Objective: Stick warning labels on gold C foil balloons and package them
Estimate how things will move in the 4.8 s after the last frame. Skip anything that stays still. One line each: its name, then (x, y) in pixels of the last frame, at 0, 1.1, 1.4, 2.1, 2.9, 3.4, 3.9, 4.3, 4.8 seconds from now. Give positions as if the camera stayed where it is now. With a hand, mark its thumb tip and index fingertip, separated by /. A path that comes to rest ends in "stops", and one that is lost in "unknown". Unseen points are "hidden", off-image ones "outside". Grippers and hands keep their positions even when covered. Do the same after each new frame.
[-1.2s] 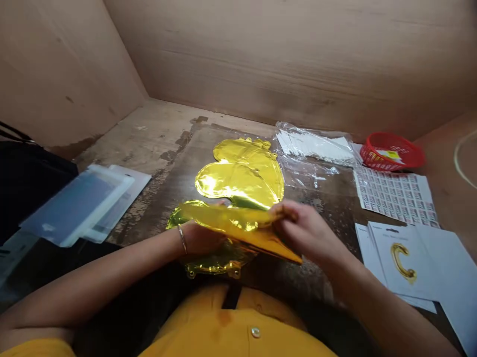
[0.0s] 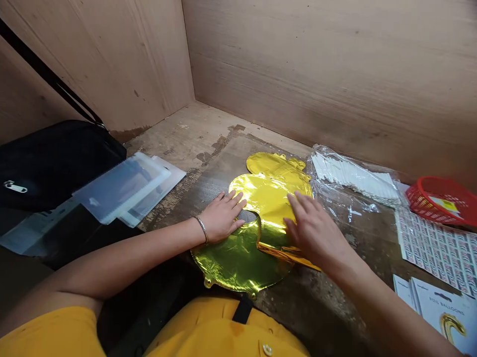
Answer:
gold C foil balloon: (270, 211) (270, 210) (272, 210) (273, 216) (274, 208) (274, 207) (320, 204) (283, 229) (278, 237)
left hand: (243, 220)/(246, 201) (269, 277)/(274, 255) (267, 280)/(273, 253) (267, 280)/(275, 259) (241, 185)/(236, 162) (248, 179)/(244, 177) (308, 179)/(317, 163) (276, 275)/(270, 270) (268, 297)/(267, 289)
right hand: (284, 216)/(285, 196) (261, 262)/(268, 228) (261, 262)/(270, 228) (309, 301)/(314, 268) (275, 243)/(263, 225) (277, 244)/(264, 226) (345, 255)/(372, 228) (323, 287)/(332, 262) (289, 295)/(282, 262)

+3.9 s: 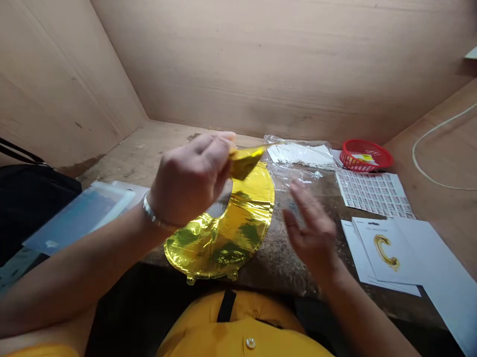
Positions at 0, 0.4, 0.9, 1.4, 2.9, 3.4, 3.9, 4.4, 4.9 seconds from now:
gold C foil balloon: (244, 178) (244, 211) (244, 219) (234, 220) (246, 205) (243, 202) (243, 203) (247, 212) (247, 226)
left hand: (228, 163)/(234, 150) (245, 250)/(242, 249) (241, 269)/(242, 265) (224, 225)/(231, 229) (243, 217)/(244, 198) (230, 201)/(232, 185) (233, 213)/(238, 198) (242, 233)/(241, 229) (227, 236)/(226, 237)
right hand: (284, 213)/(288, 186) (285, 247)/(283, 223) (263, 264)/(251, 240) (258, 228)/(260, 238) (261, 206)/(261, 202) (239, 230)/(242, 205) (248, 228)/(247, 202) (258, 238)/(251, 235) (256, 256)/(247, 238)

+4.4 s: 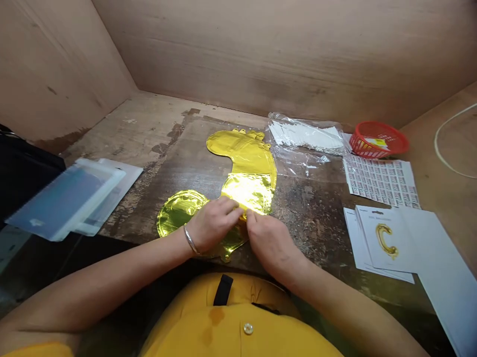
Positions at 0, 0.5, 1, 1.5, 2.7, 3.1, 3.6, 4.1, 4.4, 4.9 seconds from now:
gold C foil balloon: (246, 196) (245, 210) (249, 203) (253, 202) (246, 216) (248, 222) (249, 224) (241, 209) (246, 206) (237, 207)
left hand: (240, 217)/(239, 213) (224, 219)/(223, 221) (228, 205)/(228, 204) (239, 213)/(249, 208) (230, 237)/(241, 231) (226, 236)/(242, 215) (228, 228)/(236, 228) (225, 218)/(227, 201) (232, 225)/(240, 219) (232, 227)/(239, 215)
right hand: (256, 223)/(248, 219) (253, 240)/(245, 222) (258, 215)/(261, 220) (260, 215)/(262, 218) (261, 231)/(252, 225) (270, 234)/(250, 227) (260, 228)/(253, 227) (253, 214)/(259, 223) (253, 213)/(259, 209) (242, 215)/(239, 207)

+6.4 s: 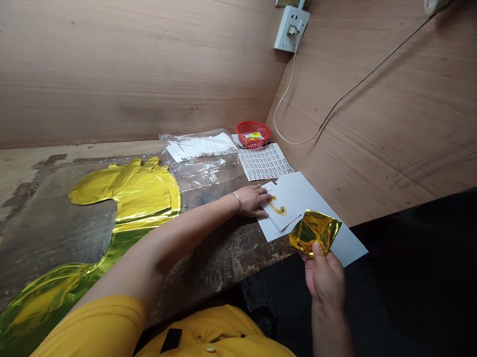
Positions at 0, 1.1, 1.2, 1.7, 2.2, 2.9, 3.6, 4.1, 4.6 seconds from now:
gold C foil balloon: (315, 234) (301, 232) (268, 225) (126, 261) hidden hidden hidden hidden hidden
white folded card with gold C: (279, 205) (225, 210) (174, 248) (118, 259) (135, 258) (133, 259) (106, 282) (75, 287) hidden
left hand: (267, 215)/(271, 197) (192, 205)/(212, 191) (139, 232)/(159, 217) (71, 280)/(92, 254) (94, 290)/(116, 260) (111, 248)/(106, 226) (45, 297)/(83, 265) (53, 292)/(73, 269) outside
right hand: (315, 239)/(310, 233) (305, 240)/(301, 230) (276, 237)/(271, 225) (144, 270)/(132, 254) (131, 278)/(111, 271) (164, 270)/(162, 269) (134, 277)/(101, 264) (114, 274)/(122, 252) unknown

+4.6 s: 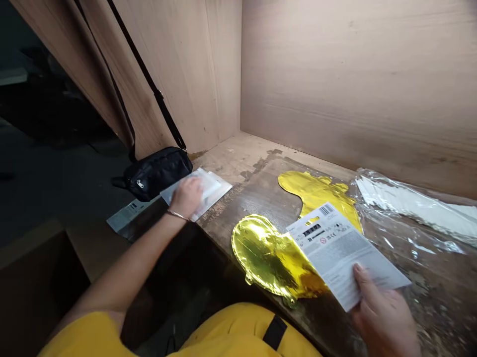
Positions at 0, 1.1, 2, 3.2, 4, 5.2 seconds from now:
white folded card with gold C: hidden (379, 259) (382, 304) (384, 291) (344, 273) (351, 276)
clear plastic sleeve: (188, 192) (289, 241) (297, 245) (345, 270) (345, 278) (351, 283)
left hand: (216, 193)/(215, 189) (279, 240)/(284, 239) (312, 265)/(323, 249) (339, 246)/(326, 239) (343, 262)/(334, 254) (356, 303)/(350, 295)

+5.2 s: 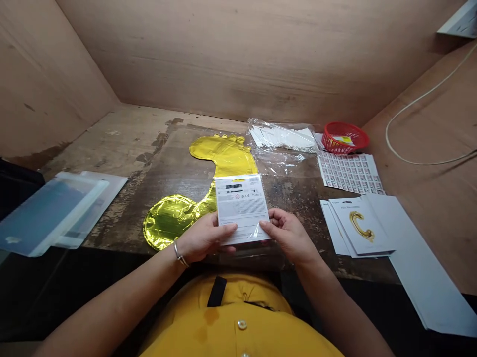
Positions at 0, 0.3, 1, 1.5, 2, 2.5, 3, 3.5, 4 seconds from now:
white folded card with gold C: (242, 208) (239, 202) (236, 203) (231, 199) (231, 198) (231, 199) (232, 200) (238, 198) (230, 198)
clear plastic sleeve: (243, 213) (239, 206) (236, 206) (231, 202) (231, 201) (231, 202) (232, 203) (239, 200) (232, 201)
left hand: (243, 227)/(244, 223) (238, 229)/(230, 233) (237, 228)/(240, 200) (235, 221)/(236, 201) (236, 221)/(236, 200) (236, 221)/(236, 201) (236, 221)/(237, 202) (244, 226)/(240, 201) (238, 224)/(235, 206)
right hand: (259, 221)/(258, 219) (252, 229)/(259, 201) (253, 222)/(250, 214) (277, 158)/(279, 150) (283, 144)/(284, 152) (280, 155)/(279, 156) (266, 142)/(271, 142) unknown

